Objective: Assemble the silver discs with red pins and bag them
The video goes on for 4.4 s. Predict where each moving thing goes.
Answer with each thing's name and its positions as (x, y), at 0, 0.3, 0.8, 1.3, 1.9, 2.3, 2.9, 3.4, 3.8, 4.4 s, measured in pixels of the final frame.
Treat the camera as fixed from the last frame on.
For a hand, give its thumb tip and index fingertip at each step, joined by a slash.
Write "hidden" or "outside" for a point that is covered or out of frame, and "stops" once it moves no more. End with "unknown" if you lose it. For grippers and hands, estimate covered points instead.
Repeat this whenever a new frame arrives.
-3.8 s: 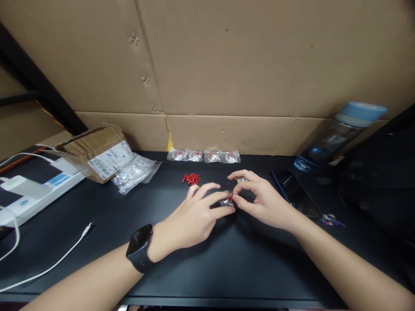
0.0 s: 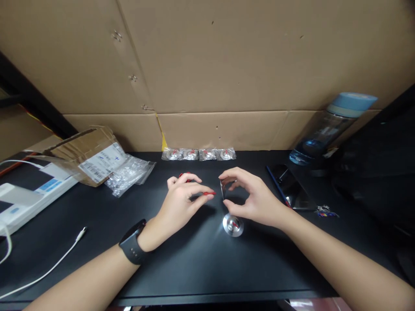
silver disc: (222, 189) (223, 190) (226, 188) (223, 191) (216, 194) (213, 194) (213, 195) (212, 196) (212, 195) (216, 197)
red pin: (209, 194) (208, 197) (208, 201) (211, 194) (215, 195) (214, 196) (216, 194) (216, 195) stops
left hand: (211, 195)/(212, 196) (209, 198)/(211, 196) (206, 199)/(204, 201) (209, 195)/(210, 196) (209, 190)/(211, 191) (209, 192)/(211, 192) stops
right hand: (228, 202)/(219, 182) (229, 201)/(219, 182) (232, 199)/(220, 180) (229, 202)/(219, 183) (223, 206)/(219, 182) (220, 208)/(216, 183) (220, 208)/(216, 184) (217, 209)/(215, 185) (217, 208)/(216, 186) (222, 197)/(219, 200)

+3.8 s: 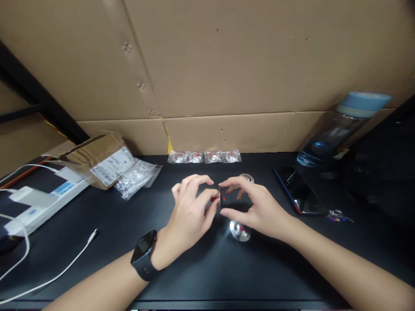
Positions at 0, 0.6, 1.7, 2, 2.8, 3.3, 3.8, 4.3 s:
silver disc with red pin: (241, 230) (241, 230) (241, 230) (241, 230) (240, 222) (234, 203) (229, 195) (223, 204)
red pin: (223, 200) (226, 200) (227, 198) (226, 199) (220, 204) (219, 201) (213, 192) (218, 203)
left hand: (213, 197)/(217, 196) (216, 199)/(219, 198) (223, 222)/(232, 204) (222, 216)/(228, 200) (217, 204)/(223, 208) (215, 199)/(222, 188) (211, 193)/(213, 184) (215, 203)/(220, 196)
right hand: (225, 212)/(223, 189) (229, 200)/(226, 204) (232, 196)/(231, 200) (236, 198)/(235, 199) (246, 216)/(246, 223) (240, 200)/(240, 203) (238, 196)/(236, 197) (229, 205)/(228, 208)

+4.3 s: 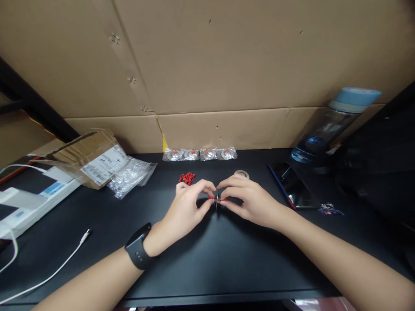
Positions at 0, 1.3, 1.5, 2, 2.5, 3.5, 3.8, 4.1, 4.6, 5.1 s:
silver disc with red pin: (218, 200) (216, 201) (215, 202) (215, 201) (246, 166) (247, 199) (242, 199) (239, 195) (236, 188) hidden
silver disc: (216, 200) (214, 201) (214, 202) (213, 201) (245, 167) (246, 199) (241, 199) (239, 195) (235, 188) hidden
red pin: (213, 200) (209, 199) (209, 201) (208, 200) (239, 166) hidden hidden hidden hidden hidden
small clear plastic bag: hidden (144, 168) (147, 169) (140, 146) (220, 193) (221, 189) stops
left hand: (210, 199)/(215, 193) (148, 168)/(144, 165) (142, 170)/(141, 172) (139, 152)/(141, 153) (225, 217)/(225, 213) (224, 227)/(236, 210) (225, 227)/(235, 209) (224, 226)/(235, 210) (223, 227)/(235, 212) (217, 224)/(231, 211)
right hand: (223, 202)/(223, 204) (218, 208)/(214, 196) (219, 208)/(212, 196) (218, 207)/(212, 196) (245, 176)/(244, 158) (248, 203)/(244, 202) (240, 203)/(237, 200) (234, 202)/(235, 197) (230, 195)/(233, 186) (227, 189)/(229, 185)

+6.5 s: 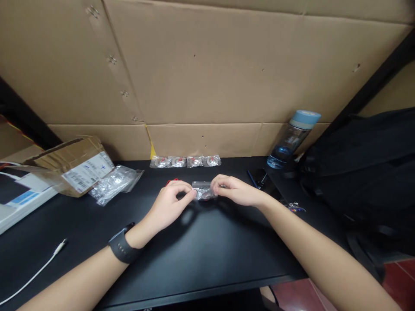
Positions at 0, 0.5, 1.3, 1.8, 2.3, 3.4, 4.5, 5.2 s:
silver disc with red pin: (205, 193) (204, 196) (201, 193) (211, 178) (235, 167) (229, 160) stops
silver disc: (205, 193) (203, 196) (201, 193) (211, 178) (236, 167) hidden hidden hidden
small clear plastic bag: (204, 191) (202, 196) (200, 193) (209, 178) (235, 167) (229, 160) stops
silver disc: (222, 181) (222, 181) (222, 181) (222, 181) (222, 181) (222, 181) (220, 184) (201, 194)
red pin: hidden hidden hidden hidden hidden hidden (179, 181) (196, 196)
left hand: (196, 192)/(193, 200) (194, 198)/(187, 203) (194, 196)/(198, 195) (193, 192)/(195, 185) (191, 197)/(196, 188) (180, 188)/(180, 179) (175, 185)/(175, 185) (196, 196)/(197, 196)
right hand: (214, 191)/(216, 196) (213, 198)/(213, 195) (208, 194)/(201, 194) (217, 182)/(214, 179) (242, 167)/(243, 158) (225, 184)/(221, 173) (226, 190)/(215, 180) (206, 206)/(201, 185)

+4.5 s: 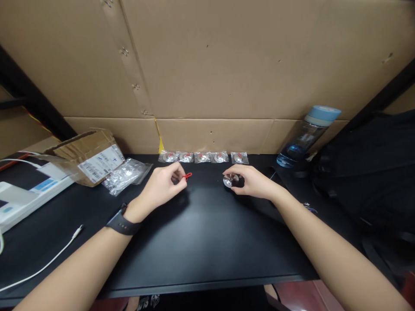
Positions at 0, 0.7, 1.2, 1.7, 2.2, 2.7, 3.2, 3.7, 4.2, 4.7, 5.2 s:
silver disc: (229, 181) (211, 189) (207, 192) (206, 191) (208, 195) (214, 194) (219, 197) (219, 197) (216, 200) stops
red pin: (187, 176) (204, 191) (204, 191) (201, 192) (202, 190) (212, 194) (214, 196) (216, 197) (218, 199) (215, 197) (215, 197)
left hand: (183, 180)/(184, 180) (206, 191)/(206, 192) (203, 191)/(205, 191) (203, 191)/(204, 193) (203, 190)/(205, 191) (193, 202)/(215, 205) (196, 205)/(221, 200) (200, 209)/(220, 203) (195, 194)/(201, 191) (184, 180)/(180, 181) (183, 177)/(182, 181)
right hand: (234, 187)/(224, 176) (215, 202)/(210, 180) (212, 210)/(207, 184) (208, 209)/(207, 183) (211, 194)/(209, 199) (220, 193)/(219, 197) (221, 191)/(221, 195) (222, 190)/(220, 195) (221, 196)/(223, 199) (233, 183)/(227, 174) (235, 183)/(228, 178)

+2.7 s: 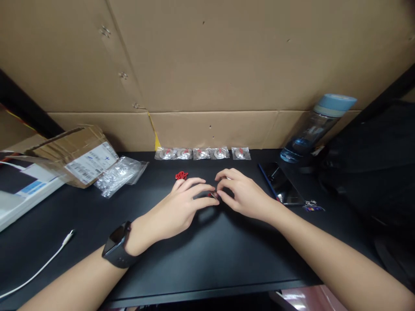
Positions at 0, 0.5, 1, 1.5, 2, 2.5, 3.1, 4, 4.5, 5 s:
silver disc: (231, 174) (231, 174) (231, 174) (231, 174) (233, 176) (232, 177) (232, 177) (211, 191) (208, 195) (207, 196)
red pin: hidden hidden hidden hidden hidden hidden (197, 196) (207, 191) (209, 194) (203, 195)
left hand: (191, 203)/(215, 206) (195, 207)/(221, 201) (199, 210)/(221, 204) (193, 194)/(200, 191) (182, 179)/(178, 180) (181, 177)/(180, 181) (190, 196)/(193, 196) (202, 189)/(203, 190) stops
right hand: (220, 193)/(219, 197) (222, 191)/(221, 195) (223, 191)/(220, 195) (222, 196)/(223, 199) (234, 182)/(227, 172) (236, 181)/(228, 176) (237, 181)/(228, 174) (212, 202)/(209, 182) (206, 211)/(208, 188) (205, 211)/(208, 189)

